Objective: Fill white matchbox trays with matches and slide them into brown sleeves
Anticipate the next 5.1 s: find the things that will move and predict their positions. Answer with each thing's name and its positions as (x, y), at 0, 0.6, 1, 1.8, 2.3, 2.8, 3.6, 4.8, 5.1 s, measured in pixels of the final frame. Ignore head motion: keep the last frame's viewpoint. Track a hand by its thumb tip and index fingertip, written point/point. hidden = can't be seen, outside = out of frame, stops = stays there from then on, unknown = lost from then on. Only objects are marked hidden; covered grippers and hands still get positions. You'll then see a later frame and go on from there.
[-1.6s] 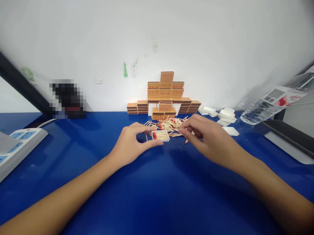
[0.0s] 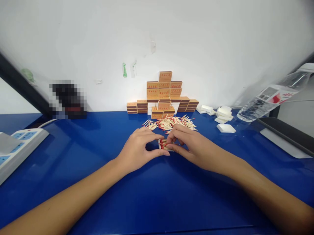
left hand: (170, 155)/(166, 140) (170, 158)/(165, 145) (169, 154)/(165, 139) (168, 150)/(163, 137) (167, 150)/(162, 136) (167, 150)/(162, 136) (168, 153)/(163, 137) (168, 149)/(161, 135) (167, 150)/(161, 136)

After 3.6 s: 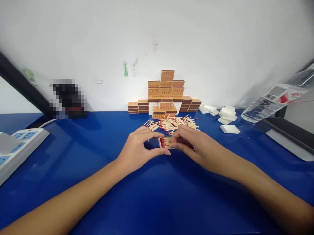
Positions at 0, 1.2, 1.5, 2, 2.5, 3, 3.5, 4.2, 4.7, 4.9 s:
right hand: (173, 144)/(174, 147) (176, 143)/(177, 145) (177, 143)/(177, 144) (173, 144)/(175, 145) (173, 139)/(176, 141) (179, 130)/(181, 134) (176, 136)/(179, 139) (176, 117)/(180, 121) (207, 93)/(209, 96) (209, 94)/(212, 98)

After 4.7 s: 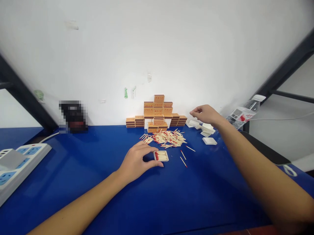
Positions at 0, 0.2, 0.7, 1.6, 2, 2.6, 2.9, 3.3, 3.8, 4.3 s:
white tray full of matches: (161, 156) (160, 154) (157, 150) (155, 144) (156, 145) (157, 146) (157, 146) (157, 146) (155, 146) (149, 144)
brown matchbox sleeve: (175, 115) (175, 115) (176, 115) (168, 141) (169, 141) (170, 143) (169, 144) (169, 143) (167, 144) (157, 142)
left hand: (163, 166)/(159, 152) (163, 165)/(158, 150) (160, 159)/(155, 146) (157, 150)/(152, 139) (157, 152)/(152, 140) (158, 153)/(153, 141) (158, 153)/(154, 141) (158, 153)/(153, 141) (157, 153)/(154, 141) (156, 152)/(150, 137)
right hand: (191, 113)/(193, 116) (193, 114)/(195, 117) (175, 114)/(182, 118) (170, 136)/(176, 146) (172, 137)/(178, 147) (171, 139)/(177, 149) (172, 140)/(178, 150) (172, 139)/(179, 149) (170, 140)/(175, 149) (162, 157)/(157, 138)

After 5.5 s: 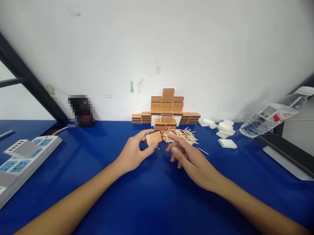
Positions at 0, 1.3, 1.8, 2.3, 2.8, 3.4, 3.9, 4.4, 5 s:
brown matchbox sleeve: (155, 138) (135, 114) stops
white matchbox tray: (227, 144) (227, 144) (227, 144) (227, 144) (218, 142) (173, 162) (173, 161) (172, 159) (171, 158)
left hand: (158, 145)/(157, 132) (137, 116)/(129, 116) (136, 116)/(132, 116) (144, 132)/(141, 136) (157, 148)/(156, 149) (170, 174)/(169, 159) (171, 169)/(167, 159) (167, 164)/(167, 155) (166, 163)/(168, 154)
right hand: (173, 149)/(166, 137) (175, 146)/(177, 152) (178, 143)/(179, 148) (217, 124)/(220, 128) (218, 142)/(224, 145) (188, 157)/(182, 159) (193, 155)/(198, 159) (194, 157)/(198, 160) (193, 160)/(201, 166)

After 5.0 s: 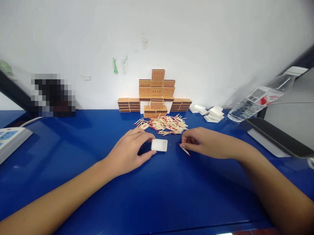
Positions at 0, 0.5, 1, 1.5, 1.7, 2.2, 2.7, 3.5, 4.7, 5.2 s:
red-tipped match: (185, 151) (182, 150) (176, 150) (181, 142) (181, 145) (169, 138) (159, 151) hidden hidden hidden
red-tipped match: hidden hidden (186, 151) (186, 151) (186, 151) hidden hidden (171, 140) (160, 143) (160, 151)
left hand: (154, 151)/(156, 142) (154, 150)/(156, 142) (155, 151)/(156, 142) (154, 152)/(156, 143) (156, 153)/(155, 144) (158, 155)/(156, 145) stops
right hand: (182, 145)/(189, 151) (184, 150)/(180, 148) (177, 148)/(178, 150) (184, 143)/(188, 145) (181, 148)/(187, 147) (173, 141)/(175, 143) (164, 151)/(164, 153) (174, 141)/(176, 144) (165, 142)/(166, 144) (167, 150)/(169, 151)

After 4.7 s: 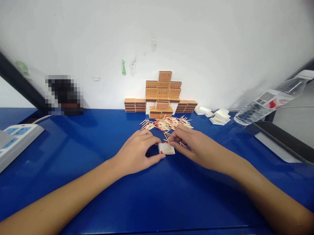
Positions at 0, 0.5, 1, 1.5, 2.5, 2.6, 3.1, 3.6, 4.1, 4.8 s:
white matchbox tray: (166, 149) (166, 149) (165, 149) (166, 148) (168, 157) stops
red-tipped match: (167, 143) (167, 151) hidden hidden hidden hidden hidden hidden hidden hidden
left hand: (165, 156)/(162, 147) (165, 156)/(163, 146) (165, 157)/(162, 148) (165, 156)/(161, 146) (167, 165)/(164, 154) stops
right hand: (172, 143)/(172, 145) (174, 150)/(175, 152) (167, 149)/(169, 149) (172, 142)/(174, 142) (172, 134)/(180, 141) (166, 136)/(178, 144) (173, 138)/(178, 143) (175, 135)/(177, 136) (174, 142)/(177, 145) (170, 138)/(173, 140)

